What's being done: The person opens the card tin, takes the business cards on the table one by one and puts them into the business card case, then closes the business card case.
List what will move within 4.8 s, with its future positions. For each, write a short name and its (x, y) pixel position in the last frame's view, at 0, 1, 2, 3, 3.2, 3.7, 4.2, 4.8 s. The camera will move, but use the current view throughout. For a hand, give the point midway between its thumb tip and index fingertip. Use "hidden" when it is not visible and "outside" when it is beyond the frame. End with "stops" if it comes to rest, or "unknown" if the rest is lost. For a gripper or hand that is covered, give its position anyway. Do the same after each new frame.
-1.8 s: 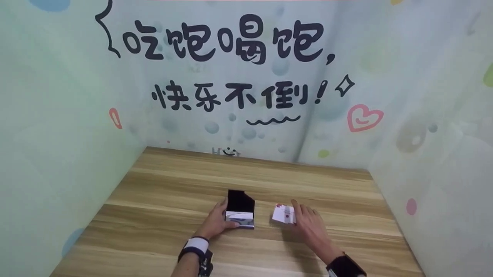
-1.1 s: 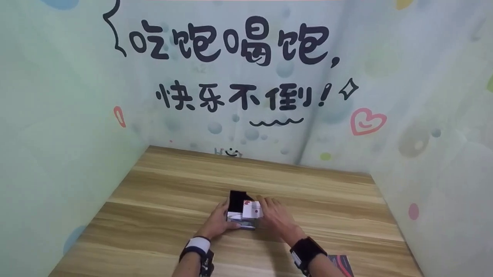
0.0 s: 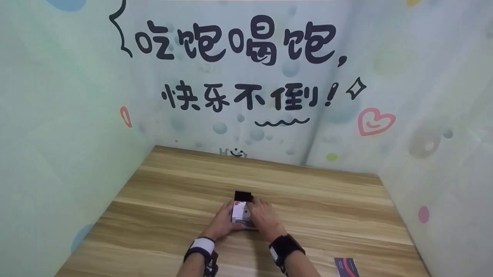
right hand: (249, 204) (248, 216) (251, 221) (281, 231) (288, 239) (316, 252) (332, 265) outside

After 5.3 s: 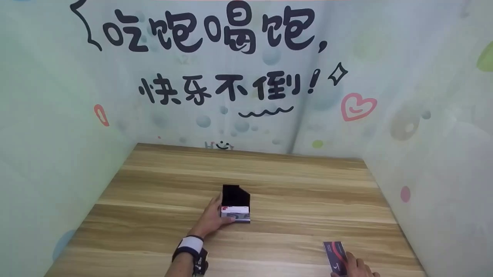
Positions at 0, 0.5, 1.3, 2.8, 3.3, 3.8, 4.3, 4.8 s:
dark business card with red stripe: (337, 258) (333, 252) (326, 243) (288, 211) (274, 207) (265, 202) (249, 200) (237, 201)

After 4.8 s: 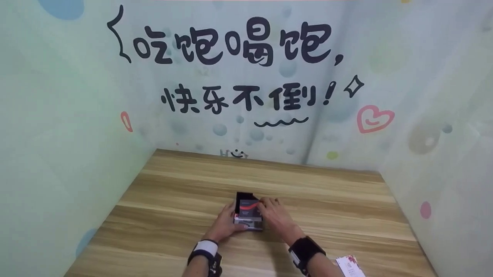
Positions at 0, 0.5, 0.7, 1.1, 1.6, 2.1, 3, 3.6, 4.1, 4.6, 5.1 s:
dark business card with red stripe: (250, 209) (245, 209) (246, 209) (245, 211) (245, 214) (245, 217) (247, 219) stops
right hand: (263, 203) (256, 207) (255, 207) (254, 208) (252, 213) (253, 217) (254, 218) (265, 225) (288, 239) (315, 255) (329, 259)

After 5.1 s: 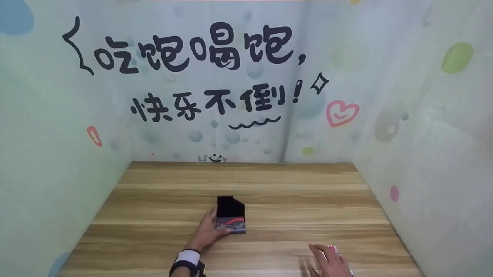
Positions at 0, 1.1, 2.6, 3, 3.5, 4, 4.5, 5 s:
white business card with red floral corner: (337, 255) (333, 259) (333, 245) (330, 233) (320, 225) (305, 218) (289, 214) (273, 210)
right hand: (309, 251) (334, 260) (340, 245) (336, 231) (327, 221) (312, 212) (295, 209) (280, 204)

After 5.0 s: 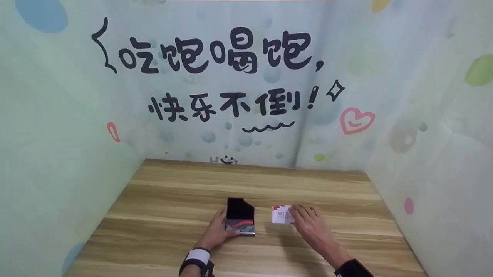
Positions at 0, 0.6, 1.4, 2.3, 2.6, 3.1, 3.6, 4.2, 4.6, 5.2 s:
white business card with red floral corner: (283, 215) (265, 212) (244, 210) (238, 215) (236, 215) (236, 218) (237, 221) stops
right hand: (291, 209) (272, 207) (255, 204) (245, 211) (243, 212) (242, 219) (242, 223) (244, 226) (256, 226) (278, 236)

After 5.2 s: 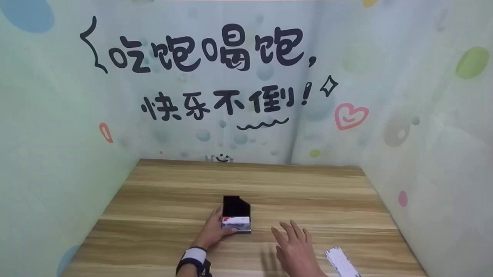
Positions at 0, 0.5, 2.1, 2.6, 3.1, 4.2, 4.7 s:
white business card with speckled border: (341, 262) (341, 262) hidden hidden (335, 263) (312, 253) (300, 245)
right hand: (274, 233) (298, 247) unknown

